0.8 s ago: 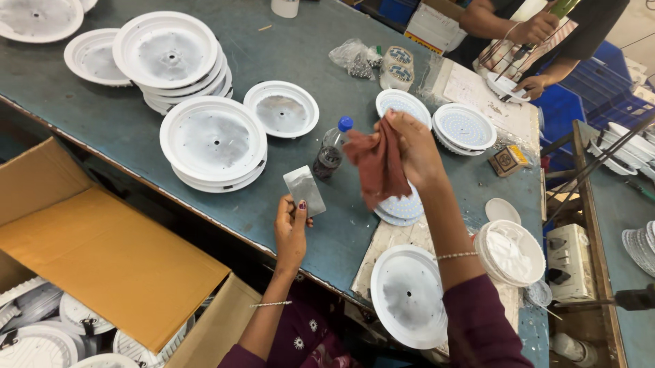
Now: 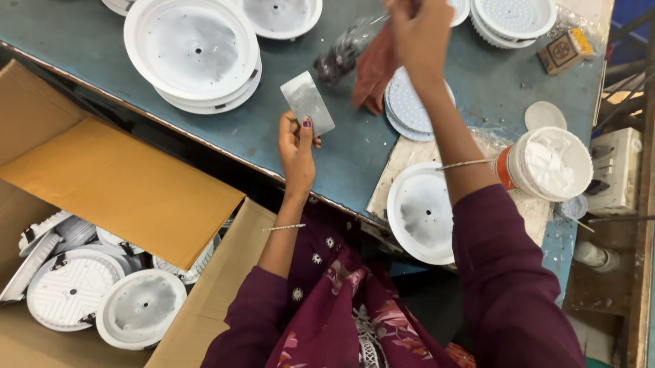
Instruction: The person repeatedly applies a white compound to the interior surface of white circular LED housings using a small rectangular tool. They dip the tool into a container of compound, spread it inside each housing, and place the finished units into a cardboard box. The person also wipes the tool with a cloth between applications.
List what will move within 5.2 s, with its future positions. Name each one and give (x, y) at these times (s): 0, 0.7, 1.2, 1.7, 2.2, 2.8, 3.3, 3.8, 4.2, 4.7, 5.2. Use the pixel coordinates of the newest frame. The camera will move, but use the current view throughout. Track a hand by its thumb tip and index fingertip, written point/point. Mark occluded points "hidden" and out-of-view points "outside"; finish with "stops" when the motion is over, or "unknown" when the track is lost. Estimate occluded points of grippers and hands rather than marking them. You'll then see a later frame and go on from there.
rectangular metal scraper: (307, 103) (302, 101) (301, 103) (300, 106) (308, 110) (437, 148) (442, 144) (438, 144) stops
reddish-brown cloth: (375, 67) (414, 61) (381, 72) (427, 165) (485, 282) (480, 266) (480, 216) (482, 223) (478, 215) (478, 236) (479, 220)
clear plastic bottle with blue cap: (346, 51) (369, 35) (351, 68) (356, 61) stops
left hand: (307, 118)/(309, 115) (303, 117)/(307, 116) (303, 118)/(305, 115) (300, 121)/(303, 117) (307, 124)/(309, 121) (434, 159)/(432, 159) (437, 155)/(432, 155) (433, 154)/(428, 150) stops
right hand: (392, 2)/(407, 6) (456, 6)/(453, 13) (366, 23)/(379, 35) unknown

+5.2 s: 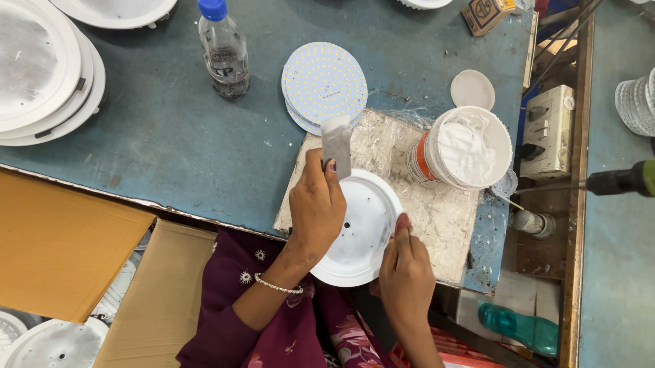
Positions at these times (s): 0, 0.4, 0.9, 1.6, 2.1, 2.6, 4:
rectangular metal scraper: (337, 147) (338, 149) (333, 146) (330, 149) (329, 151) (334, 148) (232, 171)
reddish-brown cloth: (402, 223) (395, 245) (399, 217) (389, 203) (389, 197) (398, 247) (204, 122)
white circular LED housing: (349, 227) (347, 225) (347, 222) (346, 227) (348, 232) (353, 233) (371, 220)
left hand: (333, 165)/(330, 161) (333, 167)/(329, 161) (330, 165)/(327, 161) (327, 167)/(324, 164) (326, 169)/(322, 162) (334, 167)/(330, 160) (238, 195)/(242, 184)
right hand: (393, 240)/(402, 219) (387, 261)/(396, 240) (390, 235)/(399, 215) (383, 221)/(391, 197) (381, 215)/(383, 183) (390, 263)/(407, 236) (280, 189)/(257, 169)

